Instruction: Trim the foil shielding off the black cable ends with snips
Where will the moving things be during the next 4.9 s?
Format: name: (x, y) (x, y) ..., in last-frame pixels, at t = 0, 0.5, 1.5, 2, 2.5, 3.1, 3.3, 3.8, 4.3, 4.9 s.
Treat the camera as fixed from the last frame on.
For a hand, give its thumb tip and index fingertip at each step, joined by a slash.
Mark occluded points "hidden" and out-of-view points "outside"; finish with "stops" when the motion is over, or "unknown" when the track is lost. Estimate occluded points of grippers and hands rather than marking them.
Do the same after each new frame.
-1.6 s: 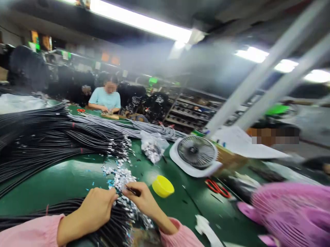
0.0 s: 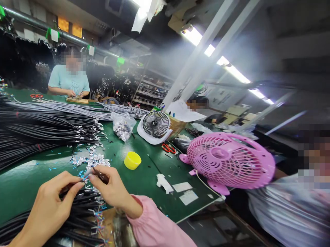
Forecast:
black thread snips: (101, 176) (102, 180) (101, 181) (99, 181) (99, 181) (99, 181) (98, 184) (99, 185) stops
black cable: (70, 187) (71, 191) (75, 194) (77, 191) (72, 192) (64, 190) (63, 193) (64, 194) (64, 192) (67, 192)
left hand: (82, 179)/(84, 187) (77, 184)/(82, 190) (78, 184)/(83, 192) (78, 188)/(83, 189) (77, 182)/(85, 189) (76, 183)/(77, 191) (75, 186)/(78, 195) (74, 186)/(77, 195) (78, 183)/(78, 186) (79, 178)/(63, 205)
right hand: (88, 176)/(84, 183) (89, 180)/(98, 190) (90, 181)/(90, 190) (89, 180)/(92, 189) (88, 186)/(92, 197) (93, 184)/(86, 173) (89, 185)/(82, 182) (88, 187)/(82, 181) (88, 183)/(82, 180) (89, 182)/(83, 185)

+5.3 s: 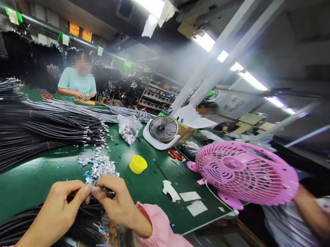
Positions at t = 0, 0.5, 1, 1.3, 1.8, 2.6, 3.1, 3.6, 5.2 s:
black thread snips: (107, 191) (106, 173) (136, 154) (111, 178) (114, 183) (111, 187) (112, 183) (120, 182) (109, 191)
left hand: (94, 188)/(86, 211) (95, 185)/(77, 201) (92, 184)/(79, 198) (91, 183)/(82, 195) (96, 191)/(90, 200) (91, 184)/(90, 199) (91, 184)/(79, 210) (90, 186)/(77, 210) unknown
right hand: (92, 188)/(94, 201) (89, 177)/(94, 192) (114, 152)/(116, 166) (98, 178)/(106, 188) (102, 181)/(107, 192) (96, 187)/(99, 195) (96, 179)/(96, 191) (100, 181)/(100, 191) (95, 185)/(87, 191)

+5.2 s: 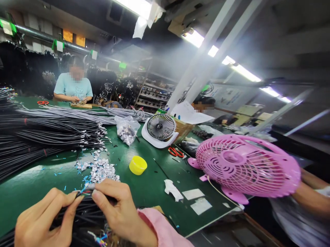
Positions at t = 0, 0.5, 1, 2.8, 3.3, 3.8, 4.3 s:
black thread snips: (107, 197) (108, 196) (109, 195) (86, 204) (100, 170) (102, 196) (102, 180)
black cable: (70, 202) (68, 201) hidden (64, 193) (68, 196) (69, 200) (69, 202)
right hand: (92, 192)/(85, 198) (93, 192)/(87, 191) (93, 191)/(89, 198) (79, 192)/(80, 203) (78, 179)/(90, 190) (87, 192)/(82, 194) (83, 187)/(94, 200)

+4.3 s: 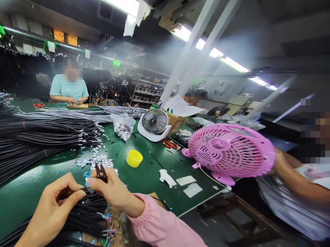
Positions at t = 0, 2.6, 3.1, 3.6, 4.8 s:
black thread snips: (101, 174) (104, 184) (105, 180) (106, 185) (107, 173)
right hand: (84, 180)/(95, 191) (87, 181)/(94, 199) (89, 184)/(92, 192) (85, 198)/(95, 209) (91, 179)/(100, 188)

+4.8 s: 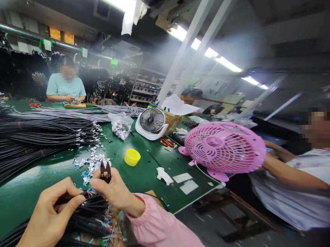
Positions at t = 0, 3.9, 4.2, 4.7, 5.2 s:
black thread snips: (106, 172) (106, 171) (107, 171) (102, 192) (102, 181)
black cable: (70, 198) (77, 196) (74, 197) (74, 197) (74, 194)
left hand: (85, 191)/(80, 208) (84, 189)/(76, 212) (80, 187)/(71, 210) (84, 184)/(66, 209) (81, 183)/(65, 207)
right hand: (89, 179)/(99, 187) (84, 181)/(94, 194) (91, 172)/(101, 184) (83, 193)/(87, 201) (89, 177)/(91, 182)

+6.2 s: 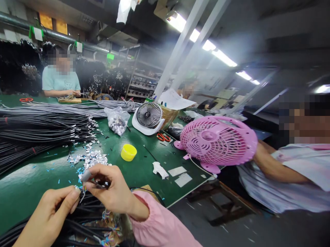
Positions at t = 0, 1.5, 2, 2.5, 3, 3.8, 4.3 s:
black thread snips: (101, 183) (102, 178) (103, 190) (91, 214) (99, 184) (104, 180) (99, 175)
left hand: (83, 189)/(69, 216) (78, 189)/(74, 208) (81, 186)/(75, 210) (80, 183)/(73, 207) (83, 187)/(78, 201) (85, 190)/(80, 191) (85, 189)/(80, 190)
right hand: (79, 186)/(79, 183) (85, 184)/(92, 189) (87, 186)/(89, 189) (82, 194)/(84, 198) (84, 188)/(82, 184) (85, 186)/(86, 188) (84, 185)/(89, 191)

